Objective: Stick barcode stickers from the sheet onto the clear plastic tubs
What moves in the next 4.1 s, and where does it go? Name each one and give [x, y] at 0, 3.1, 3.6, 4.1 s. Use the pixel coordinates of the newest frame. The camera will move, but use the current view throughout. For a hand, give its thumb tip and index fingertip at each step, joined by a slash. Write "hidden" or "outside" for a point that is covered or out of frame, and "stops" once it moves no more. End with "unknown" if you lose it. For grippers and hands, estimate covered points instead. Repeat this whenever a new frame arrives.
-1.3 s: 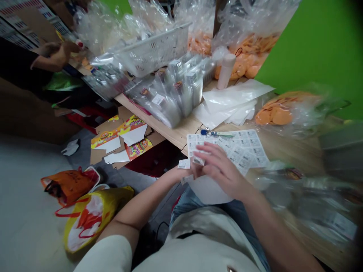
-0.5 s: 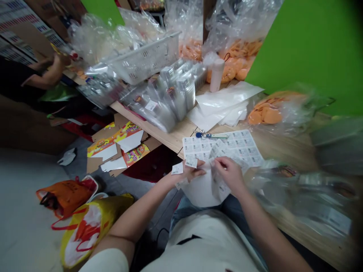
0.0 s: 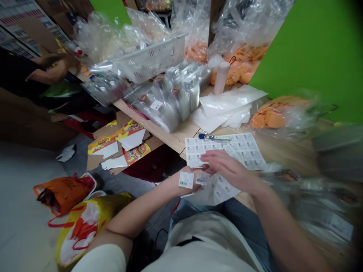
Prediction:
barcode sticker sheet: [214, 190] [216, 186] [218, 172] [207, 187]
white barcode sticker: [186, 180] [190, 163] [195, 159] [189, 165]
white barcode sticker: [202, 179] [202, 157] [208, 157] [203, 161]
white barcode sticker: hidden [175, 181] [177, 165] [170, 172]
white barcode sticker: hidden hidden [175, 187] [164, 197]
left hand: [208, 181]/[220, 176] [216, 165]/[217, 142] [217, 157]/[216, 138] [215, 158]/[213, 144]
right hand: [213, 161]/[203, 159] [222, 162]/[218, 158] [186, 194]/[180, 188] [220, 171]/[225, 167]

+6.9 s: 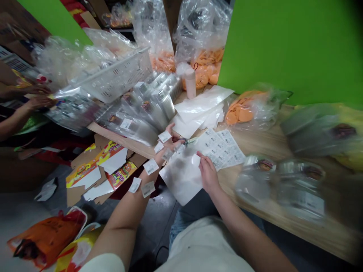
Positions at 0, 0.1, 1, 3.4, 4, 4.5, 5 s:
barcode sticker sheet: [186, 171] [195, 166] [203, 165] stops
white barcode sticker: [159, 147] [169, 159] [224, 190] hidden [219, 189] [223, 190] [225, 188]
white barcode sticker: hidden [177, 150] [240, 188] [281, 197] [262, 186] [258, 188] [256, 186]
white barcode sticker: hidden [167, 148] [232, 177] hidden [226, 176] hidden hidden
white barcode sticker: [151, 166] [163, 179] [210, 206] hidden [207, 206] [210, 207] [213, 205]
white barcode sticker: [148, 189] [156, 198] [200, 226] hidden [198, 228] [202, 231] [203, 229]
white barcode sticker: [135, 185] [144, 194] [190, 214] hidden [188, 214] [192, 215] [193, 213]
white barcode sticker: [196, 159] [203, 157] [289, 200] hidden [321, 206] stops
white barcode sticker: hidden hidden hidden hidden [226, 205] [229, 205] [233, 204]
clear plastic tub: [255, 180] [255, 180] [258, 179] [336, 198] stops
left hand: [184, 138]/[178, 125] [189, 149]/[182, 135] [261, 203]/[260, 173] unknown
right hand: [203, 158]/[198, 159] [210, 157]/[206, 156] [299, 202]/[302, 191] [295, 195]/[289, 192] [269, 186]/[270, 170] [262, 188]/[270, 169] [256, 200]/[262, 182]

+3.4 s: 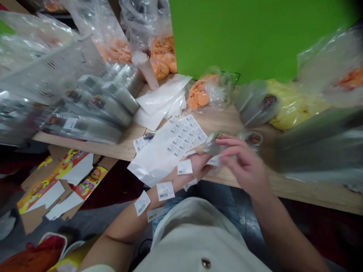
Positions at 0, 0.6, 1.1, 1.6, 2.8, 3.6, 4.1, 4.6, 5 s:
white barcode sticker: hidden [181, 170] [182, 168] [184, 167] [194, 161] [181, 169] [182, 168] [182, 166] [178, 166]
white barcode sticker: [214, 160] [215, 157] [212, 160] [210, 158] [251, 157] [255, 157] stops
white barcode sticker: hidden [170, 187] [171, 186] [173, 184] [177, 183] [170, 187] [172, 186] [173, 185] [159, 179]
white barcode sticker: hidden [161, 208] [162, 209] [164, 207] [166, 207] [160, 208] [162, 208] [164, 207] [151, 206]
white barcode sticker: hidden [151, 199] [152, 199] [154, 196] [154, 194] [149, 199] [152, 198] [153, 198] [142, 193]
white barcode sticker: hidden [188, 182] [188, 181] [192, 178] [201, 179] [187, 182] [189, 179] [192, 177] [196, 176]
white barcode sticker: hidden hidden [199, 170] [202, 167] [219, 172] [212, 159] [213, 160] [211, 157] [229, 157]
clear plastic tub: hidden [215, 151] [214, 152] [215, 150] [248, 148] stops
right hand: [225, 156]/[221, 155] [219, 156]/[221, 142] [215, 158]/[220, 141] [212, 170]/[214, 154] [253, 166]/[249, 150] [216, 154]/[211, 142] [215, 154]/[209, 142] [212, 168]/[214, 152] [215, 173]/[216, 157]

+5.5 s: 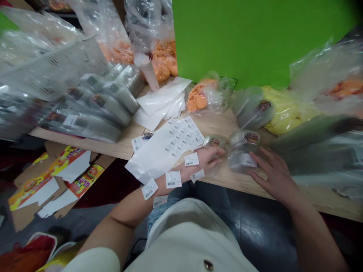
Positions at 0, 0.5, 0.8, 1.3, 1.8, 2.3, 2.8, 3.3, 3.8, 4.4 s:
white barcode sticker: [192, 159] [182, 158] [185, 159] [179, 168] [181, 167] [183, 168] [182, 166] stops
white barcode sticker: [197, 176] [190, 167] [198, 165] [209, 162] [208, 164] [213, 161] [219, 159] [208, 161] stops
left hand: [220, 160]/[225, 154] [211, 153]/[213, 151] [210, 150]/[214, 148] [204, 173]/[208, 150] [207, 164]/[208, 146] [209, 172]/[209, 147] [208, 170]/[207, 144] [206, 171]/[207, 146] [206, 162]/[208, 147] [208, 174]/[209, 147]
right hand: [253, 170]/[254, 154] [208, 164]/[208, 159] [204, 169]/[203, 171] [211, 158]/[208, 145] [210, 159]/[204, 147] [212, 168]/[207, 155] [224, 158]/[231, 142] [210, 158]/[209, 142] [210, 158]/[208, 142] [208, 174]/[206, 158]

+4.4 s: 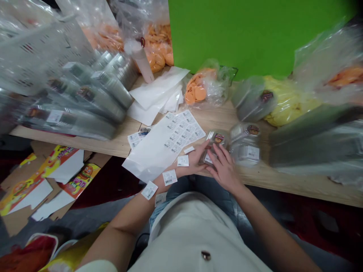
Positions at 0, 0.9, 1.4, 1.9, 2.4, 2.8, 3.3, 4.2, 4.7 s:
white barcode sticker: [183, 161] [191, 161] [197, 160] [187, 162] [181, 163] [178, 163] [182, 165] [207, 155] [224, 148]
white barcode sticker: [189, 150] [196, 146] [201, 144] [206, 160] [208, 150] [207, 154] [205, 155] [259, 157] [258, 157]
white barcode sticker: [170, 178] [148, 186] [180, 183] [193, 176] [169, 179] [168, 180] [173, 184] [199, 169] [166, 177]
white barcode sticker: [161, 199] [142, 214] [168, 204] [170, 195] [159, 199] [158, 201] [162, 205] [179, 186] [156, 199]
white barcode sticker: [149, 190] [128, 205] [155, 193] [140, 202] [149, 190] [148, 192] [152, 195] [151, 192] [145, 190]
white barcode sticker: [209, 158] [212, 152] [256, 156] [256, 157] [256, 157] [256, 157] [256, 157] hidden hidden
clear plastic tub: [214, 149] [212, 144] [252, 145] [249, 147] [249, 147] [249, 147] [249, 147] hidden hidden
clear plastic tub: hidden hidden [215, 141] [215, 141] [211, 146] [210, 148] [210, 146] [249, 148] [248, 145]
left hand: [210, 169]/[211, 141] [191, 149]/[187, 135] [240, 164]/[231, 132] [217, 163]/[220, 164] [208, 165]/[208, 140] [201, 155]/[203, 139] [203, 154]/[202, 138] [218, 158]/[226, 158] [208, 162]/[211, 141]
right hand: [209, 168]/[208, 153] [210, 159]/[214, 140] [256, 164]/[258, 143] [214, 155]/[211, 157] [212, 150]/[217, 135] [211, 153]/[216, 138] [210, 160]/[211, 147] [259, 167]/[258, 151] [230, 150]/[229, 145]

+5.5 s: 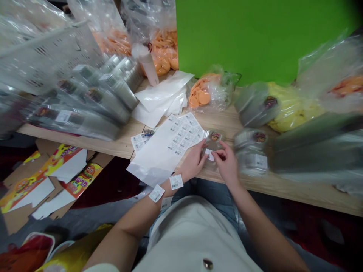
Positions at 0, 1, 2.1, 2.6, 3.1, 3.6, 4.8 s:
white barcode sticker: [210, 155] [267, 153] [261, 162] [261, 162] [261, 162] [261, 162] hidden
white barcode sticker: [176, 182] [169, 173] [214, 156] [208, 158] [207, 157] [205, 158] [262, 167]
white barcode sticker: [166, 202] [160, 198] hidden hidden hidden hidden [179, 186]
white barcode sticker: [157, 193] [150, 187] [147, 193] [153, 199] [154, 199] [157, 199] [168, 176]
clear plastic tub: [212, 150] [260, 154] [252, 151] [252, 151] [252, 151] [252, 151] hidden
clear plastic tub: hidden [222, 146] [206, 153] [211, 152] [210, 152] [212, 151] [252, 158]
left hand: [208, 156]/[206, 140] [215, 142]/[216, 138] [202, 158]/[205, 145] [207, 169]/[205, 146] [203, 158]/[202, 143] [201, 157]/[202, 143] [215, 140]/[216, 135]
right hand: [213, 153]/[219, 141] [268, 168]/[283, 144] [221, 157]/[219, 154] [213, 155]/[220, 143] [212, 156]/[219, 145] [210, 162]/[211, 149] [202, 180]/[196, 170]

